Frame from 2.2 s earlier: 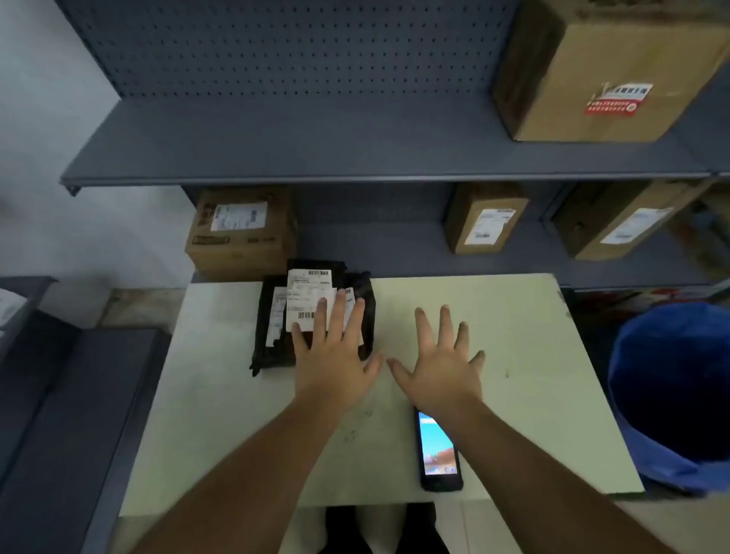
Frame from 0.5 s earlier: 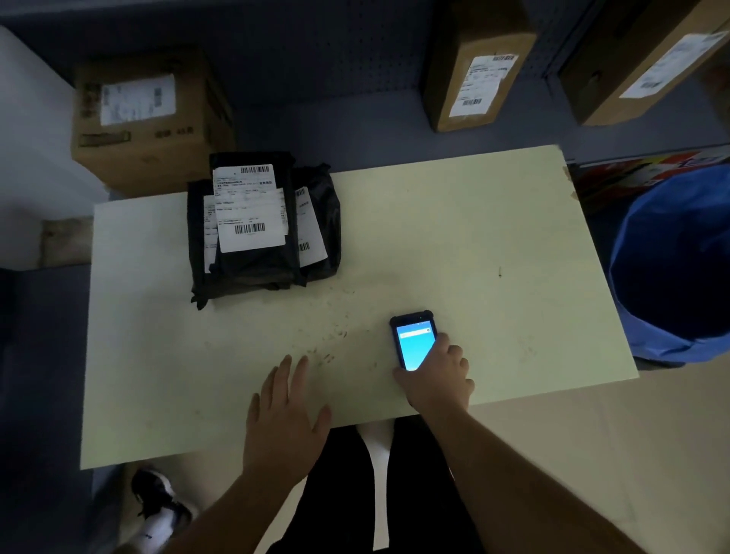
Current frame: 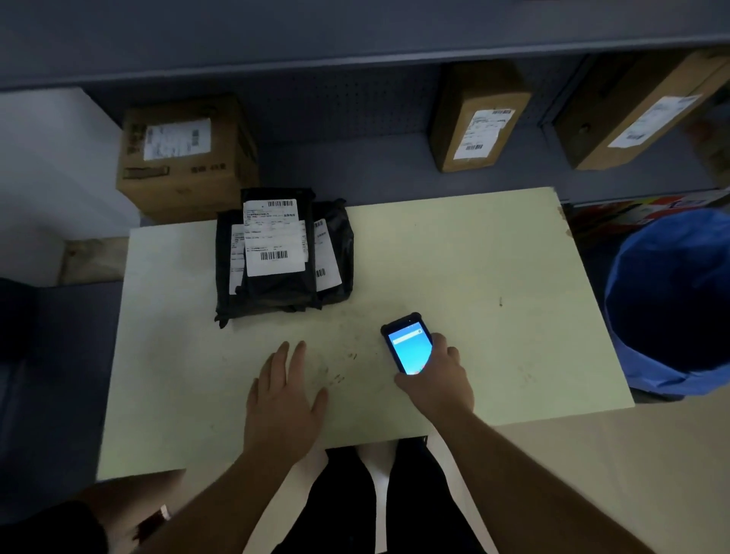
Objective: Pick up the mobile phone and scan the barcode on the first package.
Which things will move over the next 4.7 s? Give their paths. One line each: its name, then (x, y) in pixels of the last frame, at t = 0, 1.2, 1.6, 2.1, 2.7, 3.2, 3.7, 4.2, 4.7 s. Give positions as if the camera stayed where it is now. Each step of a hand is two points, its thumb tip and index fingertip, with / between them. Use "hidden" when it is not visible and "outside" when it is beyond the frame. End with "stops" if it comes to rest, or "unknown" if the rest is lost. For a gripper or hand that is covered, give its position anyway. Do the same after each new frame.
black mobile phone: (413, 352) (377, 279) (386, 278) (408, 269) (396, 271) (366, 295) (362, 304) (365, 308) (407, 298)
black mailer package with white label: (277, 246) (276, 241) (280, 240) (289, 241) (293, 229) (296, 216) (292, 220) (290, 222) (320, 224)
left hand: (324, 385)/(296, 340) (303, 263)/(240, 264) (310, 264)/(252, 259) (304, 275)/(273, 265) (303, 272)/(274, 254) (305, 272)/(270, 243) (302, 278)/(268, 248) (301, 278)/(265, 249) (340, 278)/(304, 255)
right hand: (396, 378)/(429, 338) (369, 311)/(395, 270) (377, 311)/(403, 270) (396, 302)/(425, 259) (391, 299)/(413, 266) (359, 323)/(383, 293) (350, 330)/(377, 303) (354, 333)/(380, 304) (393, 323)/(417, 294)

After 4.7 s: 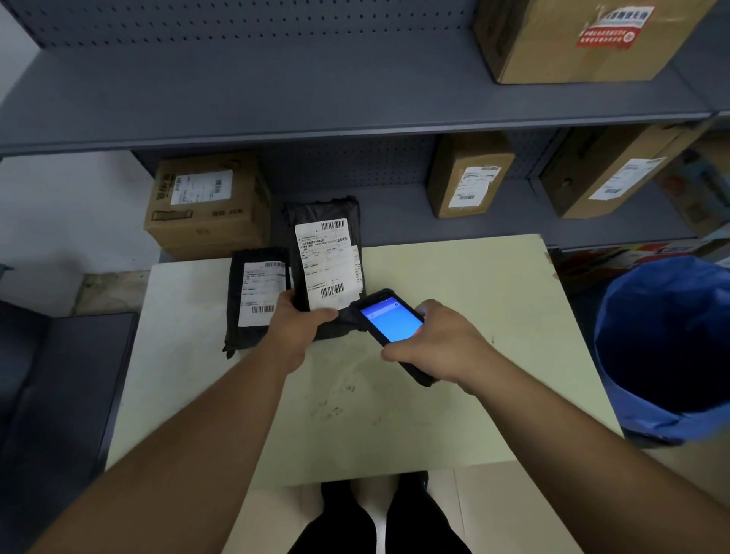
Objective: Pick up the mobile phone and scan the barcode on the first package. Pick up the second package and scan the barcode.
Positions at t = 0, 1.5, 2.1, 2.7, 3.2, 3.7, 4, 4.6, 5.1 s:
black mobile phone: (399, 331) (527, 331) (538, 337) (481, 320) (382, 323) (335, 329) (333, 330) (342, 330) (339, 327)
black mailer package with white label: (326, 265) (468, 275) (487, 276) stops
left hand: (342, 313)/(310, 292) (476, 300)/(467, 296) (489, 306)/(486, 298) (424, 296)/(411, 279) (303, 305)/(283, 295) (270, 321)/(221, 329) (281, 321)/(235, 328) (286, 321)/(238, 322) (261, 332)/(254, 333)
right hand: (387, 354)/(410, 329) (520, 345)/(534, 324) (528, 353)/(547, 328) (471, 343)/(493, 325) (373, 345)/(390, 316) (325, 351)/(346, 312) (324, 350)/(342, 317) (334, 351)/(351, 321) (328, 348)/(348, 314)

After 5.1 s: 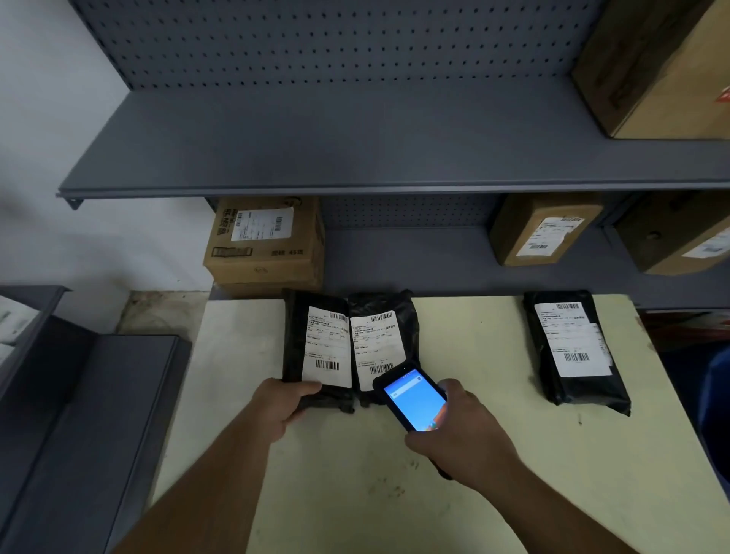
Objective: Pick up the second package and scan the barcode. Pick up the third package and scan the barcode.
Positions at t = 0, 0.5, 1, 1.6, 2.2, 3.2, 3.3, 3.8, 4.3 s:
black mobile phone: (421, 409) (407, 409) (404, 420) (417, 417) (427, 414) (568, 406) (580, 406) (622, 421) (614, 419)
black mailer package with white label: (321, 348) (294, 322) (319, 299) (331, 294) (337, 294) (483, 325) (492, 328) (518, 338) (520, 341)
left hand: (320, 392)/(311, 391) (306, 381)/(279, 365) (335, 369)/(303, 339) (350, 366)/(313, 334) (351, 362)/(318, 333) (489, 368)/(480, 363) (496, 369)/(489, 368) (522, 374)/(486, 359) (519, 373)/(500, 364)
right hand: (411, 437)/(429, 391) (398, 441)/(421, 388) (393, 447)/(421, 406) (401, 445)/(434, 416) (412, 442)/(443, 408) (557, 430)/(579, 406) (569, 430)/(591, 408) (616, 444)/(636, 427) (606, 443)/(627, 425)

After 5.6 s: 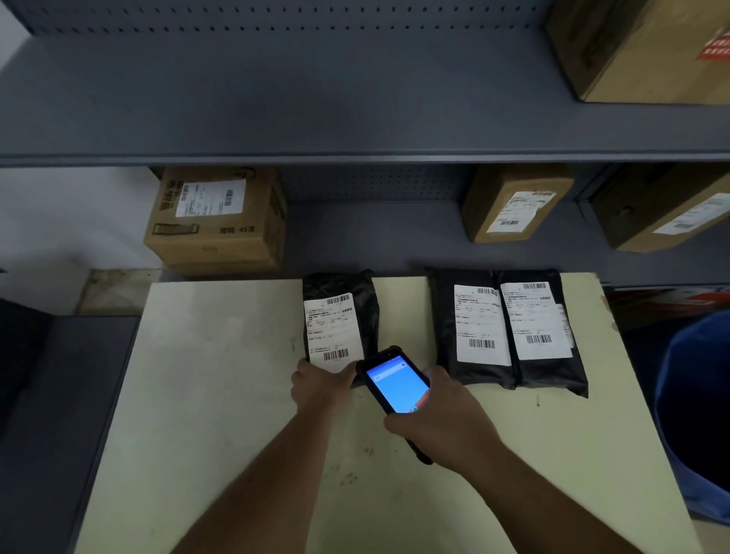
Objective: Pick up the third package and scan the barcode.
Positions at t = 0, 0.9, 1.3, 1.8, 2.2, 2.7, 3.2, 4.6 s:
black mobile phone: (404, 394) (423, 401) (419, 409) (409, 417) (390, 423) (372, 431) (372, 427) (564, 405)
black mailer package with white label: (339, 328) (349, 329) (350, 327) (341, 311) (328, 301) (316, 300) (313, 299) (500, 308)
left hand: (356, 362)/(305, 363) (353, 370)/(330, 362) (354, 375)/(334, 362) (347, 369)/(326, 347) (327, 367)/(305, 342) (317, 367)/(295, 341) (313, 366)/(290, 344) (498, 364)/(504, 352)
right hand: (393, 425)/(416, 399) (413, 429)/(436, 405) (409, 439)/(434, 415) (399, 448)/(426, 422) (377, 454)/(405, 421) (355, 462)/(389, 433) (355, 460)/(388, 426) (553, 431)/(580, 414)

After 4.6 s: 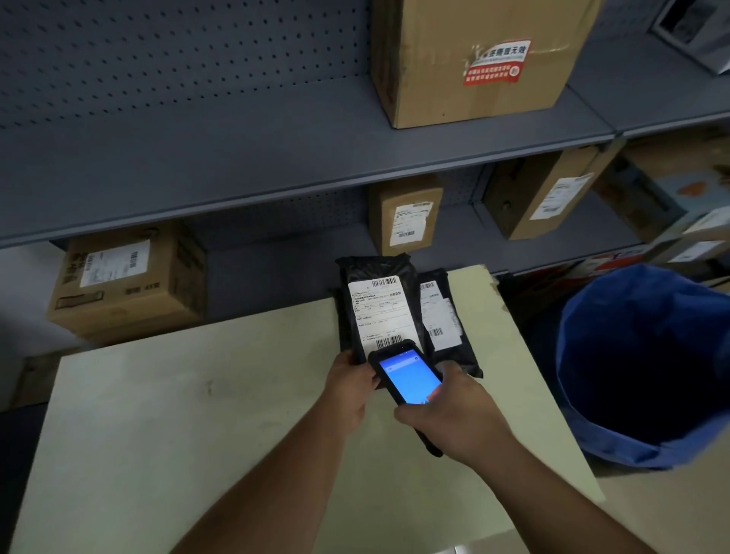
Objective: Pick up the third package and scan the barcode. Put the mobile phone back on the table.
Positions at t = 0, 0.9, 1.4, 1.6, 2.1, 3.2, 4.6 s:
black mobile phone: (415, 387) (454, 386) (404, 415) (381, 437) (356, 474) (343, 501) (326, 544)
black mailer package with white label: (383, 313) (409, 317) (406, 325) stops
left hand: (383, 364)/(389, 352) (405, 356)/(408, 347) (362, 387)/(357, 376) (332, 412)/(326, 398) (291, 470)/(287, 436) (257, 519)/(242, 475) (247, 487)/(233, 437)
right hand: (406, 413)/(431, 392) (441, 411)/(460, 390) (394, 438)/(419, 413) (371, 457)/(399, 433) (348, 494)/(381, 466) (329, 514)/(374, 483) (282, 454)/(326, 414)

